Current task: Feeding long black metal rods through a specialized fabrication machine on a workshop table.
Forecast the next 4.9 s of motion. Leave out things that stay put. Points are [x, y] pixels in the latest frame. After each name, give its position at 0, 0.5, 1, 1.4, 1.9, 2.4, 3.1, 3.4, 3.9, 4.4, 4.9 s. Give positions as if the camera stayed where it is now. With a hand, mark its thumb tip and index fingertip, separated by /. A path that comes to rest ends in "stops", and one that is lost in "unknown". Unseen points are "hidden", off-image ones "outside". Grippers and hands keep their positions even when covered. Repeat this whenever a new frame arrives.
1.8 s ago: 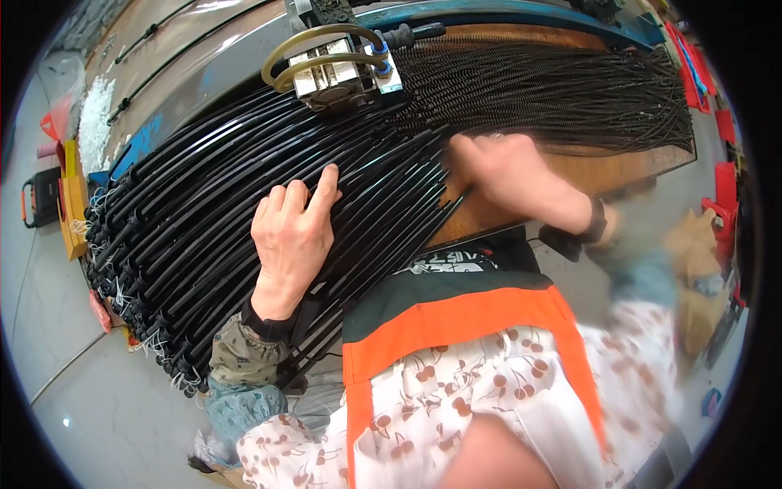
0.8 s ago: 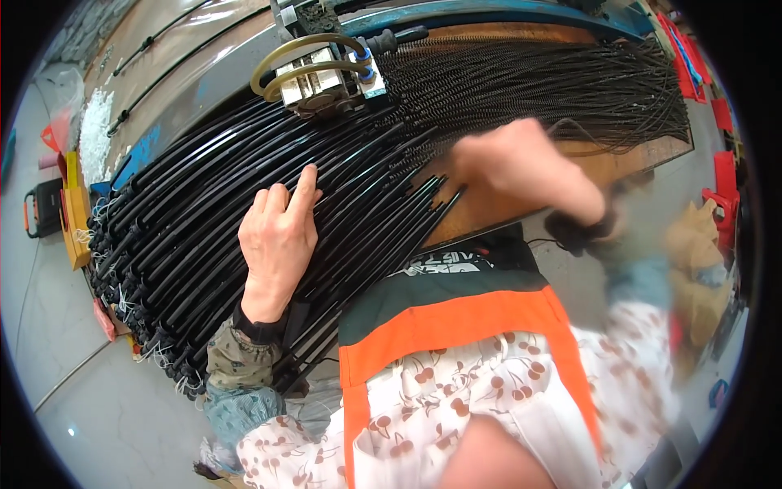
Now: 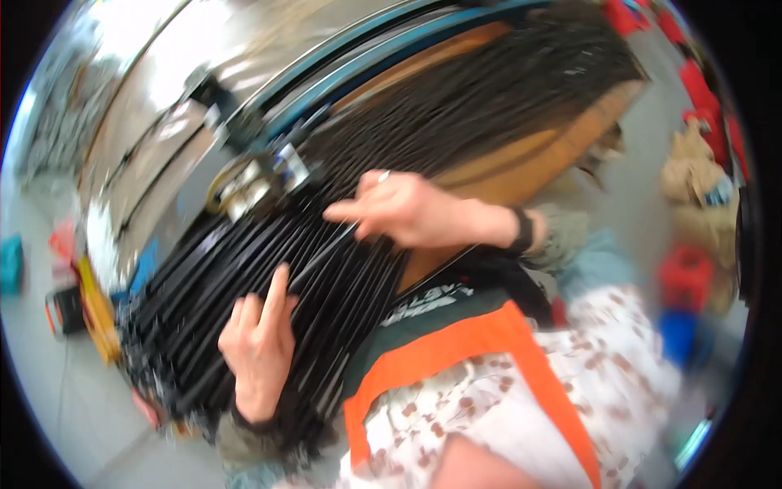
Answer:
black rod with end fitting: [288, 287] [269, 118] [299, 89] [227, 133] [83, 209] [99, 316] [149, 221] [163, 217] [166, 211] [171, 203] [136, 190]
long coil spring: [470, 165] [513, 86] [503, 72] [453, 70] [275, 25] [127, 52] [350, 42] [357, 56] [320, 59] [320, 59] hidden
left hand: [285, 302]/[280, 269] [262, 134]/[280, 98] [299, 104]/[322, 74] [225, 145]/[243, 108] [80, 216]/[77, 208] [98, 308]/[89, 297] [187, 178]/[184, 167] [216, 155]/[208, 163] [213, 154]/[211, 161] [210, 155]/[204, 163] [160, 164]/[157, 157]
right hand: [365, 229]/[335, 217] [450, 100]/[445, 46] [440, 76]/[440, 23] [383, 83]/[381, 59] [407, 47]/[395, 31] [203, 137]/[203, 131] outside outside [420, 50]/[396, 36] [356, 124]/[337, 115] [402, 211]/[391, 201]

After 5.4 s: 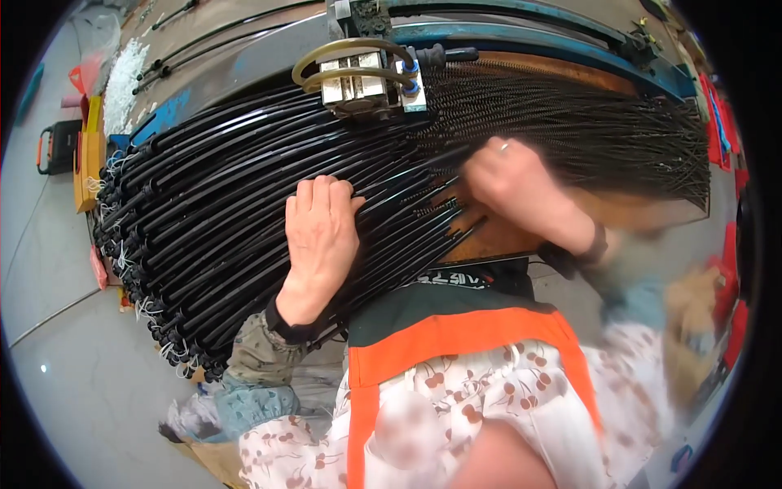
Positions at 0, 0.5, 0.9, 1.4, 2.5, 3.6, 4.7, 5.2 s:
black rod with end fitting: [320, 214] [316, 182] [371, 174] [477, 12] [585, 28] outside [72, 83] [96, 115]
long coil spring: hidden [561, 136] [573, 166] [584, 153] [670, 148] [593, 95] outside outside
left hand: [354, 193]/[346, 190] [318, 192]/[330, 166] [331, 193]/[352, 153] [395, 33]/[437, 13] [523, 33]/[542, 25] [389, 3]/outside [89, 77]/[86, 65] [109, 115]/[105, 105]
right hand: [483, 182]/[484, 176] [470, 160]/[459, 139] [472, 153]/[465, 138] [559, 119]/[573, 87] [673, 124]/[683, 121] [601, 94]/[606, 84] outside [319, 15]/[333, 10]

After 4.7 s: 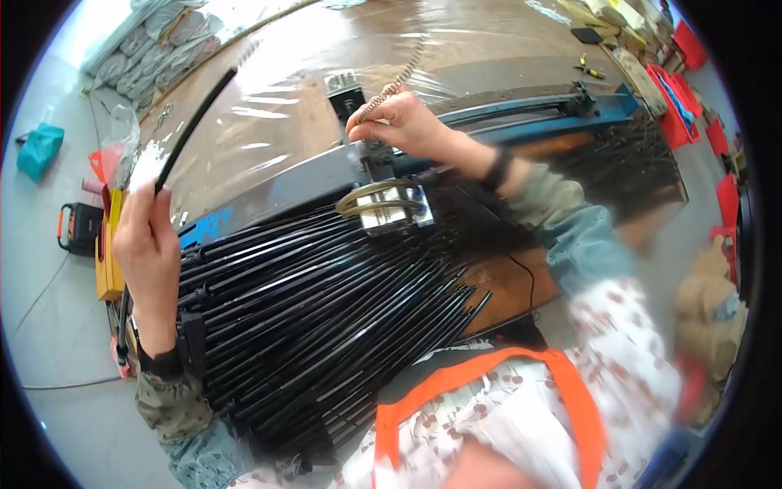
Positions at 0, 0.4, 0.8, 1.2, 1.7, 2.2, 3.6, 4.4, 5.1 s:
black rod with end fitting: [153, 196] [166, 225] [224, 201] [248, 193] [255, 189] [265, 184] [254, 149] stops
black rod with end fitting: hidden hidden hidden hidden hidden hidden hidden [343, 328] [382, 308]
long coil spring: [397, 24] [281, 50] [462, 116] [460, 122] [440, 120] [440, 120] hidden hidden hidden
left hand: [161, 192]/[156, 179] [171, 224]/[166, 214] [290, 171]/[288, 164] [330, 157]/[321, 162] [329, 155]/[321, 162] [324, 155]/[316, 161] [407, 320]/[400, 310] [362, 322]/[366, 301] [378, 316]/[398, 289]
right hand: [369, 134]/[366, 129] [333, 149]/[343, 143] [548, 96]/[546, 94] [550, 101]/[552, 100] [527, 140]/[516, 125] [459, 181]/[449, 168] [469, 288]/[462, 280] [457, 264]/[450, 246] [468, 286]/[457, 262]

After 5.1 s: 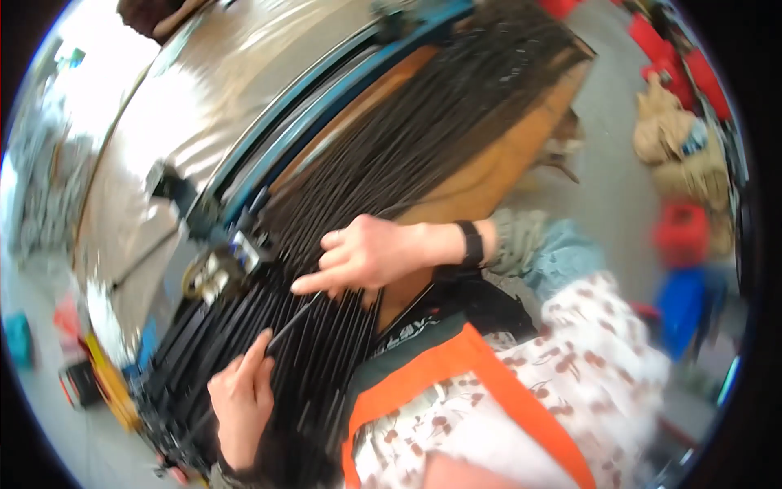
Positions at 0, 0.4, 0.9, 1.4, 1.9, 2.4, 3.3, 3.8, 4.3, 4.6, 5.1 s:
black rod with end fitting: [259, 355] [255, 302] [197, 189] [155, 217] [152, 282] [154, 290] [172, 295] [106, 360] [133, 364] [130, 362] [155, 291]
long coil spring: [409, 208] [425, 190] [438, 79] [362, 102] [318, 133] [279, 155] [303, 158] [108, 148] [97, 174] [101, 193] [295, 111]
left hand: [268, 359]/[268, 330] [272, 298]/[275, 282] [213, 183]/[216, 160] [168, 215]/[168, 183] [155, 283]/[150, 252] [159, 296]/[147, 260] [160, 309]/[156, 286] [102, 366]/[95, 358] [127, 367]/[119, 360] [126, 364]/[118, 357] [183, 236]/[178, 242]
right hand: [343, 288]/[300, 283] [353, 243]/[313, 233] [382, 96]/[376, 49] [336, 136]/[329, 87] [301, 152]/[294, 143] [283, 161]/[267, 139] [274, 192]/[255, 164] [183, 210]/[179, 205] [177, 220]/[175, 216] [192, 187]/[190, 189] [368, 32]/[364, 30]

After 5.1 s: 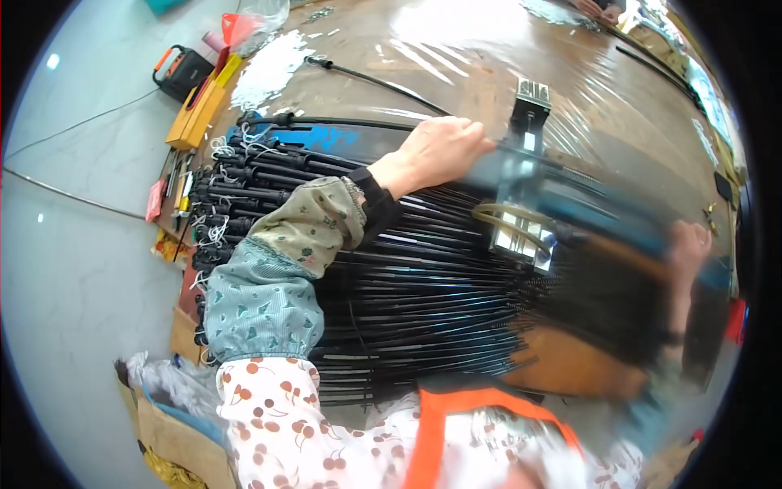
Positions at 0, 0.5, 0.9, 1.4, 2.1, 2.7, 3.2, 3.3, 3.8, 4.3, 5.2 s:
black rod with end fitting: [385, 125] [385, 130] [402, 132] [412, 129] [381, 91] stops
black rod with end fitting: hidden hidden hidden hidden hidden [467, 311] [538, 302] [531, 293] [619, 202] [602, 205] [496, 196]
long coil spring: [605, 193] [596, 192] [643, 212] hidden hidden hidden hidden hidden hidden hidden hidden
long coil spring: hidden hidden hidden hidden hidden [612, 320] [613, 322] [603, 316] [669, 312] [659, 311] [650, 293]
left hand: [486, 147]/[472, 140] [486, 151]/[479, 145] [483, 147]/[473, 145] [487, 143]/[483, 140] [439, 282]/[433, 276] [480, 311]/[476, 306] [524, 296]/[530, 287] [527, 291]/[534, 284] [608, 218]/[641, 216] [596, 216]/[626, 219] [488, 196]/[541, 191]
right hand: [680, 228]/[681, 224] [667, 226]/[668, 211] [605, 264]/[614, 247] [574, 246]/[581, 229] [548, 299]/[549, 287] [539, 312]/[535, 293] [565, 311]/[585, 292] [555, 311]/[575, 289] [653, 291]/[675, 268] [657, 278]/[677, 262] [602, 268]/[611, 261]

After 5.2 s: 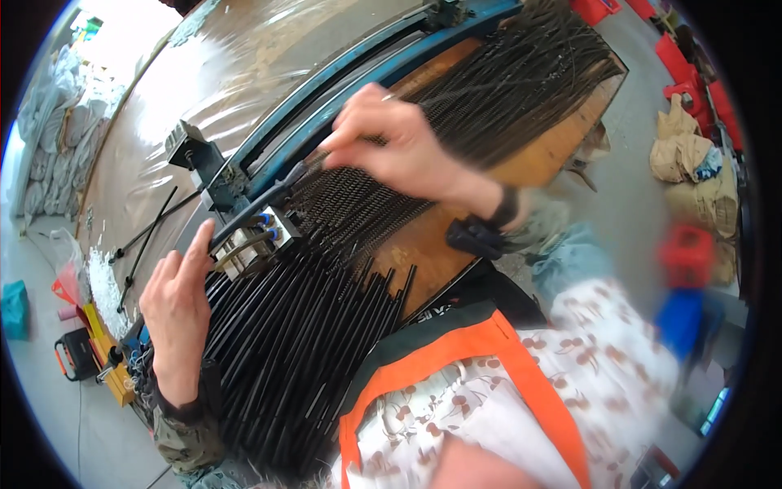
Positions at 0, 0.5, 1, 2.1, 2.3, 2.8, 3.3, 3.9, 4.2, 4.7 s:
black rod with end fitting: [195, 259] [115, 290] [107, 346] [152, 279] [154, 278] [162, 264] [169, 254] [154, 290] hidden hidden
long coil spring: [428, 100] [297, 104] [131, 108] [322, 92] [322, 93] [282, 113] hidden hidden hidden hidden
left hand: [198, 261]/[205, 217] [124, 264]/[120, 248] [106, 347]/[99, 341] [198, 212]/[193, 214] [203, 204]/[201, 206] [205, 206]/[202, 208] [201, 207]/[196, 211] [276, 322]/[263, 325] [296, 322]/[282, 323] [312, 310]/[306, 313]
right hand: [326, 171]/[322, 156] [352, 106]/[333, 88] [190, 190]/[184, 186] [403, 25]/[403, 21] [406, 26]/[406, 21] [366, 112]/[348, 101] [323, 164]/[305, 161] [365, 218]/[355, 214] [347, 230]/[341, 222] [345, 229]/[342, 228]

